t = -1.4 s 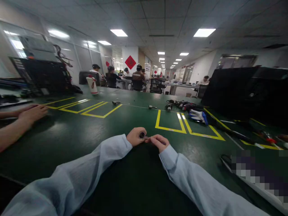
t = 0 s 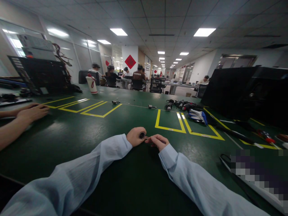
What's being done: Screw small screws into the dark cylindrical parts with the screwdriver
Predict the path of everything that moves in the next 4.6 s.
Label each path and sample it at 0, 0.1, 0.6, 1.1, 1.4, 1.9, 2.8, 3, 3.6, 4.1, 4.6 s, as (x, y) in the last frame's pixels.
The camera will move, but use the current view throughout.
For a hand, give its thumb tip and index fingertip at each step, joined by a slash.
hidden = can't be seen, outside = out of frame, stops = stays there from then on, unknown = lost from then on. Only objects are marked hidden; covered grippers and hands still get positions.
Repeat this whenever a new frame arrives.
left hand: (148, 138)/(144, 138) (148, 137)/(144, 137) (146, 137)/(144, 137) (147, 138)/(144, 137) (146, 138)/(145, 137) (147, 138)/(145, 138) (146, 138)/(145, 138) (146, 139)/(145, 139) (148, 141)/(145, 139) (151, 145)/(146, 144) (151, 144)/(146, 143)
right hand: (151, 137)/(149, 140) (151, 136)/(149, 140) (151, 136)/(149, 138) (153, 135)/(151, 137) (151, 136)/(149, 138) (152, 135)/(150, 138) (152, 136)/(151, 139) (153, 136)/(151, 138) (152, 136)/(150, 141) (153, 133)/(152, 139) (153, 131)/(152, 139)

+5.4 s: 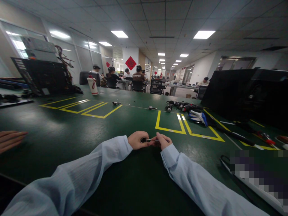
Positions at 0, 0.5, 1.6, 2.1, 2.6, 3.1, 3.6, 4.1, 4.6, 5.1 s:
dark cylindrical part with metal rim: (144, 140) hidden hidden hidden (180, 140) (184, 140) (156, 136) (150, 133) (154, 138) (155, 141)
purple-handled screwdriver: (154, 140) (157, 140) hidden hidden hidden hidden (165, 150) (167, 151) (178, 149) (176, 149)
left hand: (152, 144)/(146, 144) (150, 140)/(147, 143) (190, 151)/(189, 145) (191, 159)/(188, 148) (181, 151)/(188, 147) (185, 149)/(185, 148) (157, 141)/(160, 133) (154, 138)/(153, 128) (157, 143)/(156, 132) (159, 148)/(159, 136)
right hand: (155, 133)/(153, 139) (161, 130)/(159, 138) (185, 134)/(186, 135) (187, 133)/(188, 135) (185, 134)/(185, 135) (184, 133)/(184, 136) (161, 154)/(160, 151) (160, 149)/(157, 148) (170, 138)/(172, 154) (171, 138)/(172, 151)

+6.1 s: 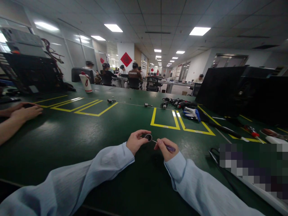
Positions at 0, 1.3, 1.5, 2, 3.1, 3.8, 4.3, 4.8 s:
purple-handled screwdriver: (164, 145) (171, 143) (171, 144) (169, 141) (163, 149) (164, 146) (164, 147) (160, 151)
right hand: (158, 140)/(156, 149) (162, 135)/(166, 150) (161, 136)/(165, 151) (161, 135)/(163, 148) (156, 144)/(154, 151) (158, 140)/(156, 150) (157, 141)/(155, 151) (153, 147)/(151, 152)

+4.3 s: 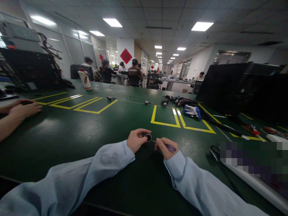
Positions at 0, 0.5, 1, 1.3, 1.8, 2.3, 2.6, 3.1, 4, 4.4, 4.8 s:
purple-handled screwdriver: (164, 145) (161, 149) stops
right hand: (158, 139)/(155, 149) (153, 145)/(151, 150) (152, 145)/(152, 149) (153, 145)/(152, 150) (153, 145)/(152, 150) (152, 146)/(152, 151) (152, 147)/(152, 151) (152, 148)/(151, 152) (152, 148)/(151, 152) (152, 148)/(151, 152) (153, 145)/(151, 151)

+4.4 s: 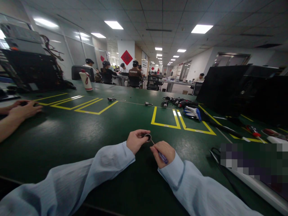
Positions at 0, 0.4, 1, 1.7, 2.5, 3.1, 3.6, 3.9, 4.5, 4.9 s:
purple-handled screwdriver: (159, 152) (161, 151) (160, 151) (161, 150) (171, 143) (169, 142) (170, 142) (170, 142) (165, 145) (163, 147)
right hand: (152, 149)/(151, 153) (154, 147)/(152, 152) (154, 148)/(152, 154) (153, 145)/(151, 152) (161, 132)/(171, 146) (158, 136)/(167, 148) (159, 136)/(168, 147) (159, 136)/(166, 147) (158, 139)/(158, 151) (156, 142)/(155, 153)

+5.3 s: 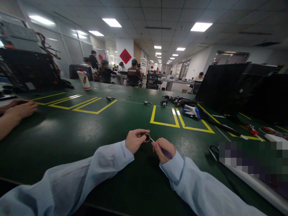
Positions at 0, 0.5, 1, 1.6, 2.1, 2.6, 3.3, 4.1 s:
dark cylindrical part with metal rim: (147, 137) (136, 125) (126, 116) (142, 135) (145, 138) stops
purple-handled screwdriver: (161, 148) (165, 140) (168, 134) (160, 140) (159, 143) (158, 141) stops
left hand: (148, 136)/(150, 132) (139, 128)/(139, 122) (128, 119)/(128, 114) (147, 138)/(146, 134) (151, 141)/(148, 140) stops
right hand: (153, 144)/(154, 153) (159, 133)/(158, 144) (160, 129)/(161, 134) (160, 139)/(158, 138) (156, 141)/(153, 145) (157, 140)/(153, 143) stops

